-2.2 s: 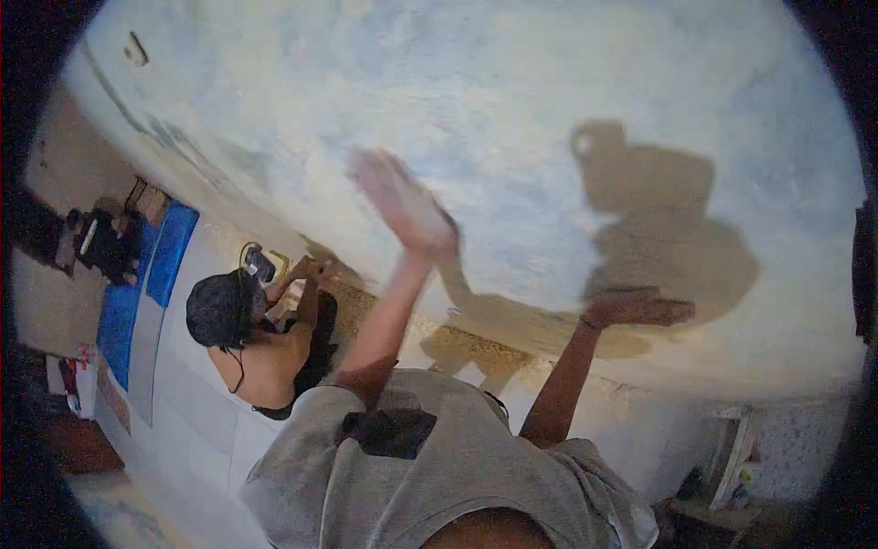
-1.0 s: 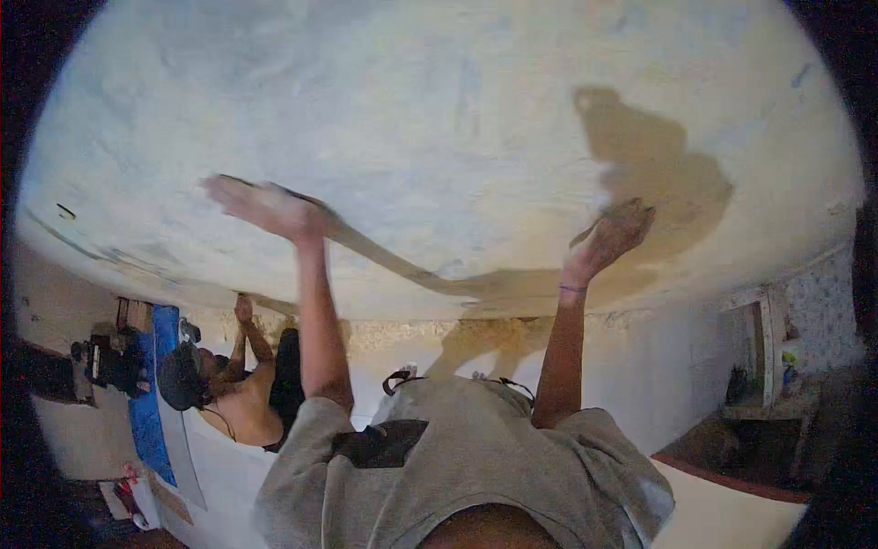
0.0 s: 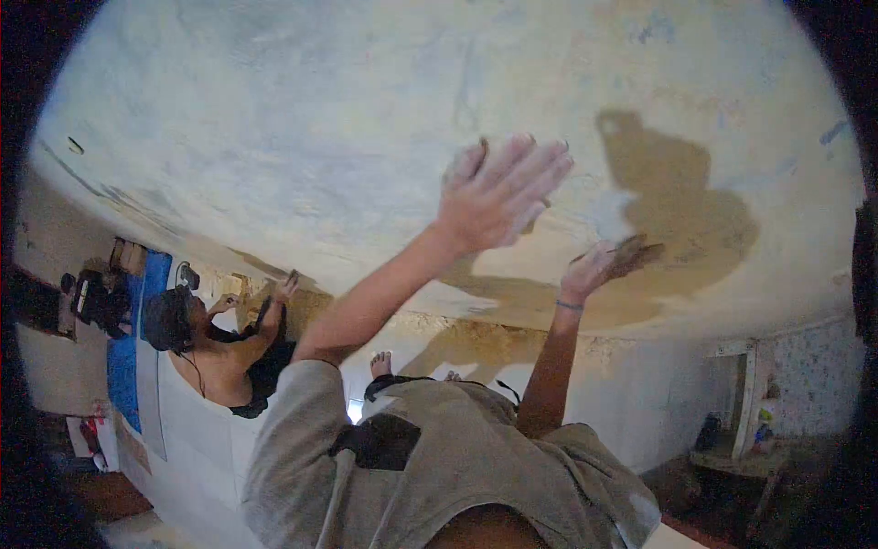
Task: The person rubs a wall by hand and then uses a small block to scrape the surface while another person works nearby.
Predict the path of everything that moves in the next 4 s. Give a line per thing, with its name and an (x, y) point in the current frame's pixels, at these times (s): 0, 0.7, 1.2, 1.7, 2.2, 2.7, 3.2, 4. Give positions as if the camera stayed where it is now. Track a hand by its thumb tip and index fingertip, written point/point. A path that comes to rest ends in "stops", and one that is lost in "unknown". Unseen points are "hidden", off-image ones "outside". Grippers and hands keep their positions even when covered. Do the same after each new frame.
small grey sanding block: (491, 185) (619, 87) (783, 107) (568, 97) (472, 147) (415, 168) (238, 150) (253, 140)
left hand: (536, 198)/(554, 154) (651, 85)/(708, 54) unknown
right hand: (607, 237)/(648, 237) (594, 237)/(634, 231) (597, 245)/(638, 241) (599, 241)/(636, 237) (587, 224)/(629, 222) (557, 208)/(603, 213) (455, 188)/(510, 192) (416, 171)/(453, 170)

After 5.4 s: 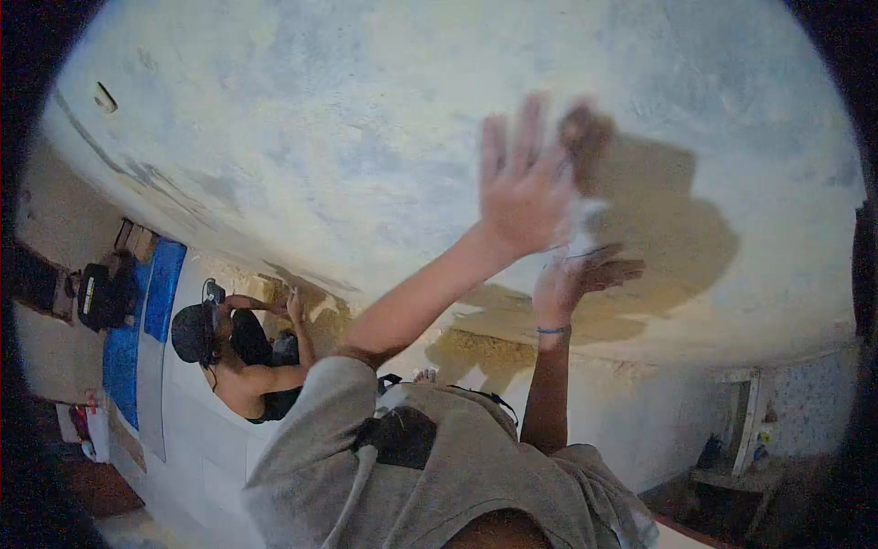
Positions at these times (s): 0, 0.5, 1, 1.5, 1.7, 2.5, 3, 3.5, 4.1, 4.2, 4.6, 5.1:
small grey sanding block: (546, 199) (304, 4) (700, 115) (790, 149) (697, 159) (618, 265) (196, 155) (554, 250) (595, 259) (610, 256) (555, 220) (510, 205)
left hand: (592, 187)/(598, 120) outside (700, 153)/(771, 137) (801, 177)/(826, 155) (688, 168)/(749, 142) (641, 262)/(680, 239) (210, 142)/(185, 142) (572, 269)/(600, 256) (343, 181)/(337, 146) (308, 179)/(291, 145) (321, 180)/(297, 148) (327, 178)/(300, 146)
right hand: (561, 240)/(624, 248) (550, 243)/(611, 226) (552, 269)/(593, 231) (575, 302)/(620, 259) (600, 329)/(636, 305) (667, 351)/(670, 329) (549, 300)/(547, 292) (542, 317)/(545, 309) (579, 240)/(617, 261) (604, 235)/(636, 255) (549, 199)/(609, 205) (497, 195)/(564, 192)

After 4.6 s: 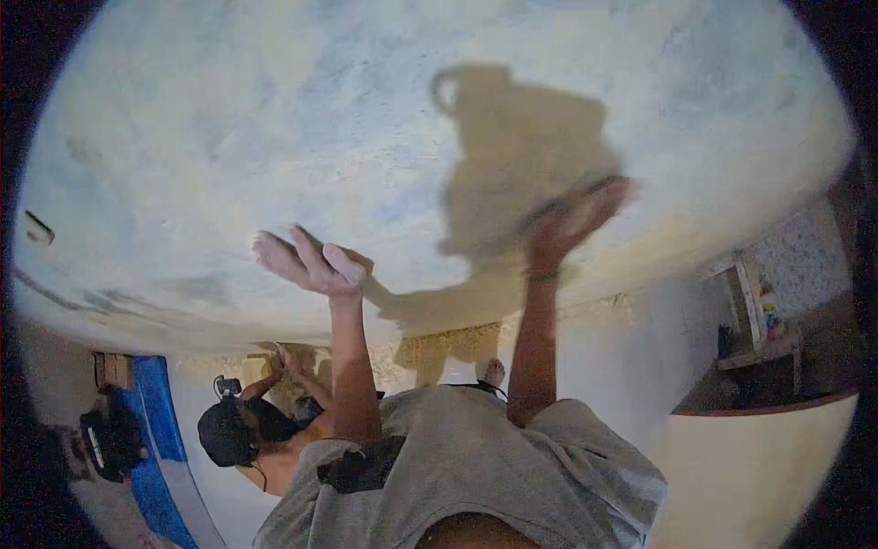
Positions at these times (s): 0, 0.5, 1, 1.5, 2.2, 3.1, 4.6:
small grey sanding block: (576, 206) (531, 205) (466, 216) (551, 219) (527, 171) (523, 165) (379, 170)
left hand: (326, 244)/(289, 219) (334, 240)/(291, 215) (297, 257)/(255, 239) (295, 254)/(252, 236) (292, 248)/(257, 233) (306, 255)/(274, 237) (300, 251)/(269, 232)
right hand: (569, 189)/(617, 178) (518, 200)/(573, 178) (438, 204)/(490, 180) (544, 213)/(592, 185) (517, 157)/(557, 125) (480, 143)/(523, 111) (385, 200)/(350, 179)

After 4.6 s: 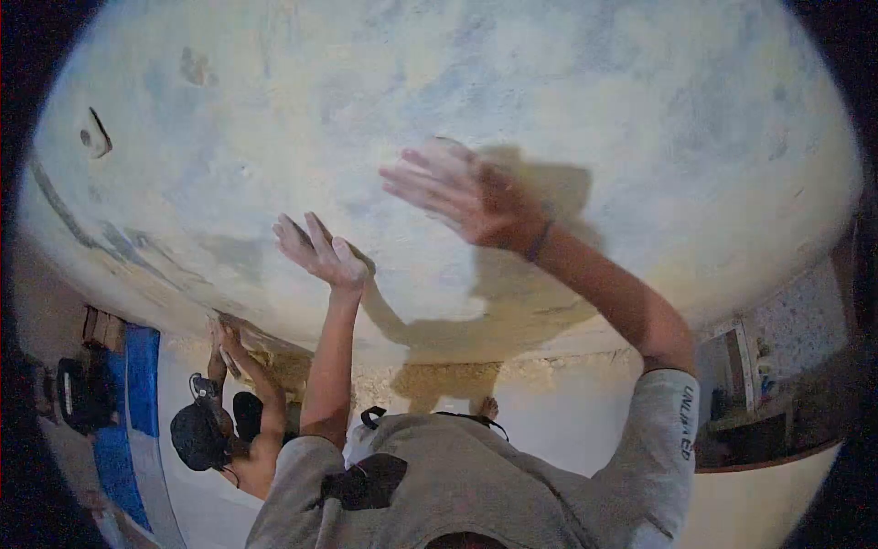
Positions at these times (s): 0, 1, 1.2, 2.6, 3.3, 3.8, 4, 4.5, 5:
small grey sanding block: (450, 165) (376, 61) hidden (544, 200) (523, 158) (636, 111) (648, 73) (456, 55) (500, 218)
left hand: (339, 240)/(308, 211) (321, 228)/(289, 197) (285, 202)/(253, 169) (287, 212)/(248, 183) (281, 213)/(245, 183) (276, 215)/(245, 185) (277, 219)/(247, 190) (277, 216)/(248, 187) (284, 217)/(254, 181)
right hand: (449, 198)/(417, 168) (361, 57)/(298, 31) (361, 22)/outside (515, 184)/(539, 154) (530, 141)/(549, 96) (622, 85)/(646, 46) (641, 34)/(673, 16) (436, 63)/(387, 27) (582, 167)/(615, 142)

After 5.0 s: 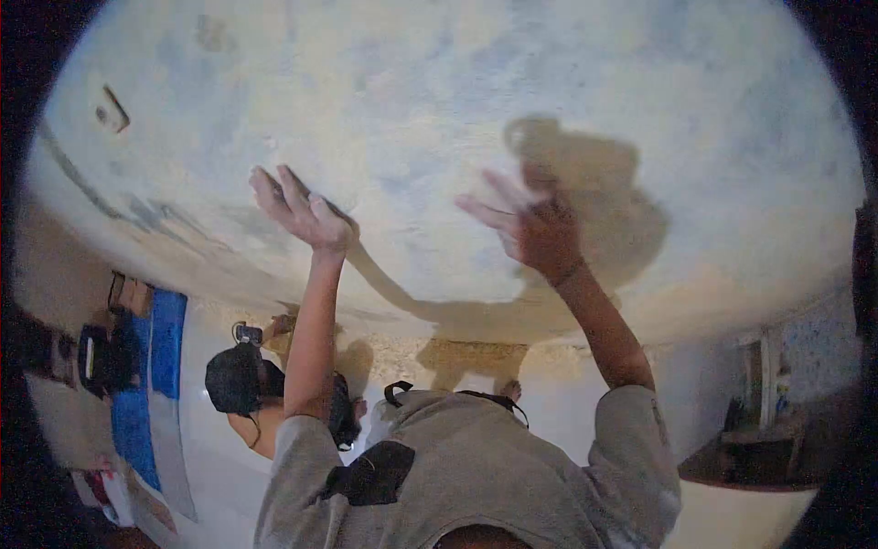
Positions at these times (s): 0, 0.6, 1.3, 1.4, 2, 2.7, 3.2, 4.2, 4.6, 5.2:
small grey sanding block: (524, 206) (656, 240) (488, 233) (536, 207) (554, 141) (424, 228) (448, 252) (539, 213) (596, 122) (654, 209)
left hand: (312, 194)/(283, 163) (310, 189)/(277, 163) (311, 197)/(282, 172) (312, 199)/(285, 174) (313, 190)/(288, 166) (307, 188)/(279, 161) (284, 215)/(243, 181) (293, 190)/(259, 155) (444, 143)/(415, 80) (432, 156)/(391, 108)
right hand: (616, 161)/(655, 138) (642, 213)/(666, 213) (474, 234)/(496, 212) (513, 194)/(536, 164) (477, 177)/(473, 154) (420, 240)/(380, 231) (438, 260)/(390, 258) (520, 212)/(520, 165) (548, 125)/(562, 87) (657, 187)/(688, 173)

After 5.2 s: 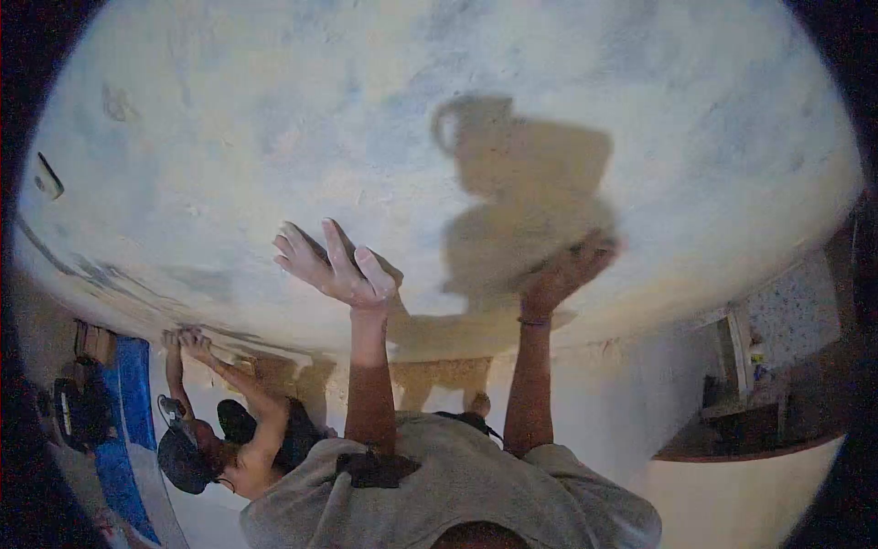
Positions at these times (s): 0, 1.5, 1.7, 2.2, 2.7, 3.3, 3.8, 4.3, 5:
small grey sanding block: (565, 264) (648, 262) (779, 149) (765, 233) (751, 236) (692, 62) (621, 29) (404, 43) (347, 263)
left hand: (358, 249)/(321, 212) (324, 265)/(271, 222) (324, 273)/(263, 229) (378, 293)/(275, 228) (352, 295)/(282, 255) (339, 284)/(274, 253) (232, 324)/(185, 271) (195, 263)/(165, 227) (183, 271)/(152, 240)
right hand: (568, 245)/(601, 226) (668, 244)/(695, 225) (769, 131)/(789, 122) (773, 211)/(783, 204) (751, 204)/(773, 197) (665, 86)/(697, 30) (612, 157)/(714, 64) (350, 77)/(328, 9) (317, 254)/(316, 204)

